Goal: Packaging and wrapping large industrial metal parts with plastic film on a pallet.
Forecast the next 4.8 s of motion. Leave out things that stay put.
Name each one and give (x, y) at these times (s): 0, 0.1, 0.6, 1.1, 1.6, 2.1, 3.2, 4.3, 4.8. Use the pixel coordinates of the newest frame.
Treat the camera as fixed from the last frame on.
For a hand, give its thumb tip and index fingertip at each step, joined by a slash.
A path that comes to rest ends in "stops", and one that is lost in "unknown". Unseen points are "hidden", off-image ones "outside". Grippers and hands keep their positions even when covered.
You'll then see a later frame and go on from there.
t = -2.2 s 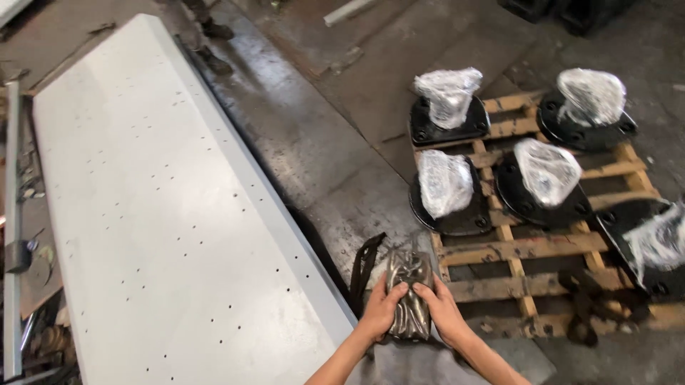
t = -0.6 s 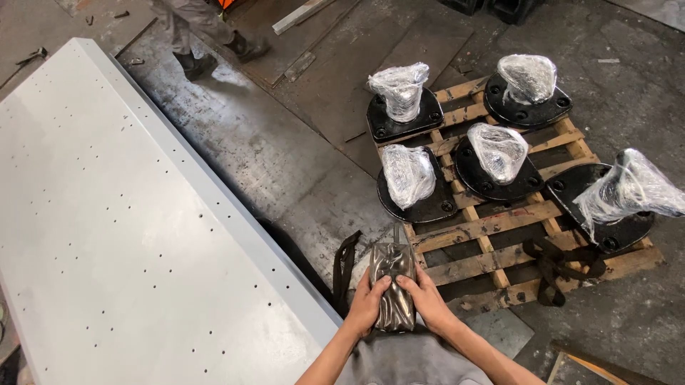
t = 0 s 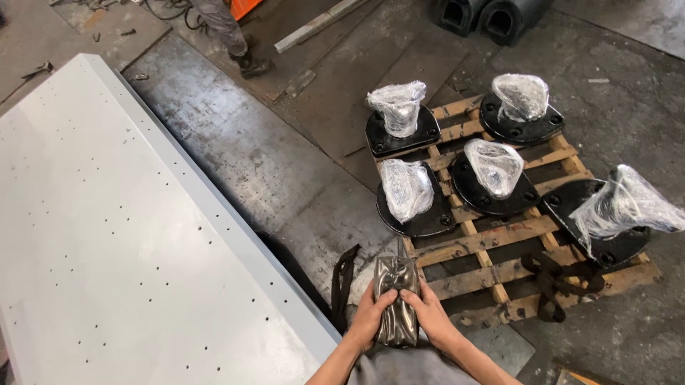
left hand: (392, 292)/(390, 275) (393, 292)/(390, 275) (403, 306)/(394, 277) (397, 301)/(388, 277) (404, 286)/(398, 277) (406, 284)/(403, 275) (404, 305)/(394, 276) (402, 293)/(398, 277) (406, 290)/(402, 274)
right hand: (405, 292)/(401, 279) (405, 293)/(402, 279) (407, 295)/(403, 280) (405, 292)/(403, 276) (407, 298)/(406, 277) (411, 295)/(409, 274) (413, 285)/(404, 277) (415, 280)/(408, 276) (419, 277)/(411, 273)

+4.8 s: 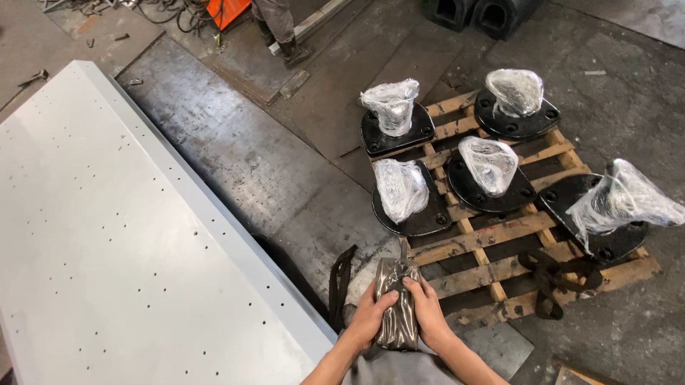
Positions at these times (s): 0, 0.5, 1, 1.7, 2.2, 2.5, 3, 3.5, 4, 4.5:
plastic-wrapped crane remote control: (398, 303) (398, 304) (397, 303) (396, 305) (397, 305) (396, 306) (396, 305) (396, 298) (394, 291) (395, 284)
left hand: (394, 294)/(391, 277) (395, 293)/(391, 276) (402, 305)/(393, 274) (402, 308)/(393, 277) (402, 307)/(391, 277) (401, 308)/(390, 277) (400, 306)/(387, 276) (400, 298)/(389, 270) (398, 291)/(388, 267) (397, 288)/(391, 262)
right hand: (408, 280)/(401, 276) (408, 280)/(401, 276) (408, 280)/(401, 274) (407, 281)/(401, 275) (408, 282)/(401, 276) (406, 281)/(399, 277) (405, 280)/(398, 275) (405, 275)/(398, 271) (405, 268)/(401, 269) (404, 266)/(401, 261)

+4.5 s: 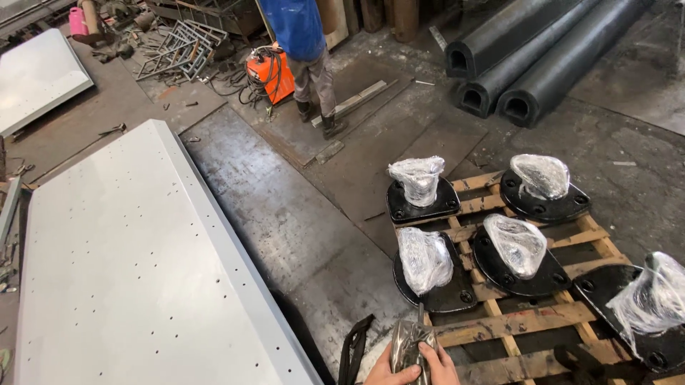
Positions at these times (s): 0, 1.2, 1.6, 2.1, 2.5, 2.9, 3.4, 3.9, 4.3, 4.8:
plastic-wrapped crane remote control: (412, 361) (413, 369) (416, 375) (414, 375) (416, 376) (416, 376) (419, 379) (423, 379) (426, 376) (422, 368)
left hand: (415, 365)/(409, 335) (418, 373)/(407, 339) (422, 378)/(409, 342) (421, 379)/(410, 343) (423, 380)/(410, 345) (424, 383)/(412, 344) outside/(413, 345) outside/(420, 345) (432, 384)/(424, 347) unknown
right hand: (423, 343)/(420, 336) (424, 347)/(420, 340) (427, 351)/(421, 344) (426, 351)/(419, 345) (428, 352)/(421, 345) (429, 354)/(421, 347) (431, 356)/(424, 348) (436, 357)/(430, 348) (438, 360)/(434, 348) unknown

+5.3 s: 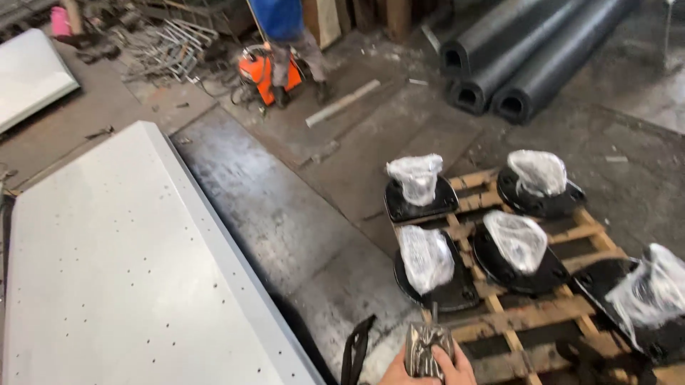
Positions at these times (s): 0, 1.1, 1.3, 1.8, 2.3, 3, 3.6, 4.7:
left hand: (433, 376)/(425, 334) outside/(438, 344) outside/(438, 341) outside/(440, 342) outside/(439, 342) outside/(438, 342) outside/(434, 343) outside/(433, 347)

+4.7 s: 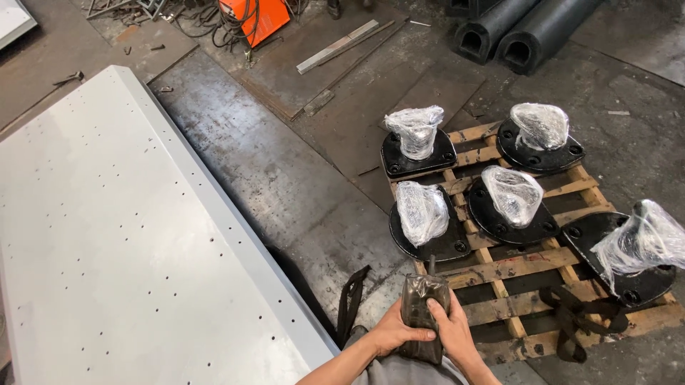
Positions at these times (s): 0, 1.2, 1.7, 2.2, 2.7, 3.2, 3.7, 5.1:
plastic-wrapped crane remote control: (424, 318) (427, 323) (428, 322) (428, 322) (431, 323) (433, 324) (435, 322) (437, 328)
left hand: (432, 335)/(427, 296) (437, 340)/(430, 299) (438, 338)/(431, 300) (440, 338)/(430, 302) (443, 338)/(432, 302) (444, 338)/(431, 300) (445, 333)/(431, 297) (448, 340)/(436, 304)
right hand: (432, 301)/(431, 289) (435, 303)/(432, 293) (436, 301)/(431, 293) (439, 302)/(433, 293) (441, 302)/(434, 296) (443, 302)/(436, 296) (444, 300)/(436, 294) (446, 306)/(437, 301)

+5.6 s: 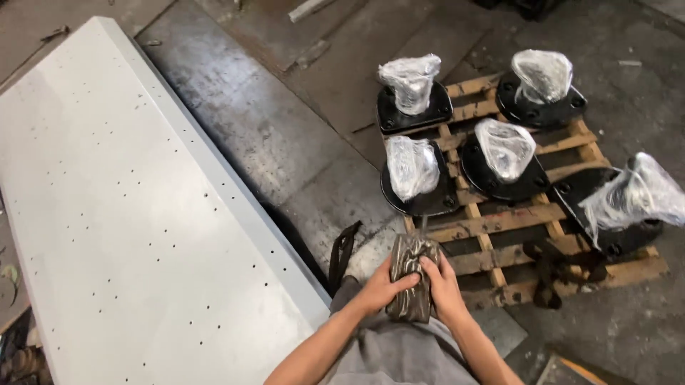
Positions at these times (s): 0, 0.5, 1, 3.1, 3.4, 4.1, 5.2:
plastic-wrapped crane remote control: (412, 278) (411, 284) (395, 276) (427, 311) (430, 313) (435, 313) (411, 308)
left hand: (417, 278)/(411, 248) (411, 280)/(416, 261) (394, 270)/(400, 250) (430, 305)/(436, 306) (437, 306)/(444, 305) (441, 305)/(445, 305) (417, 301)/(429, 297)

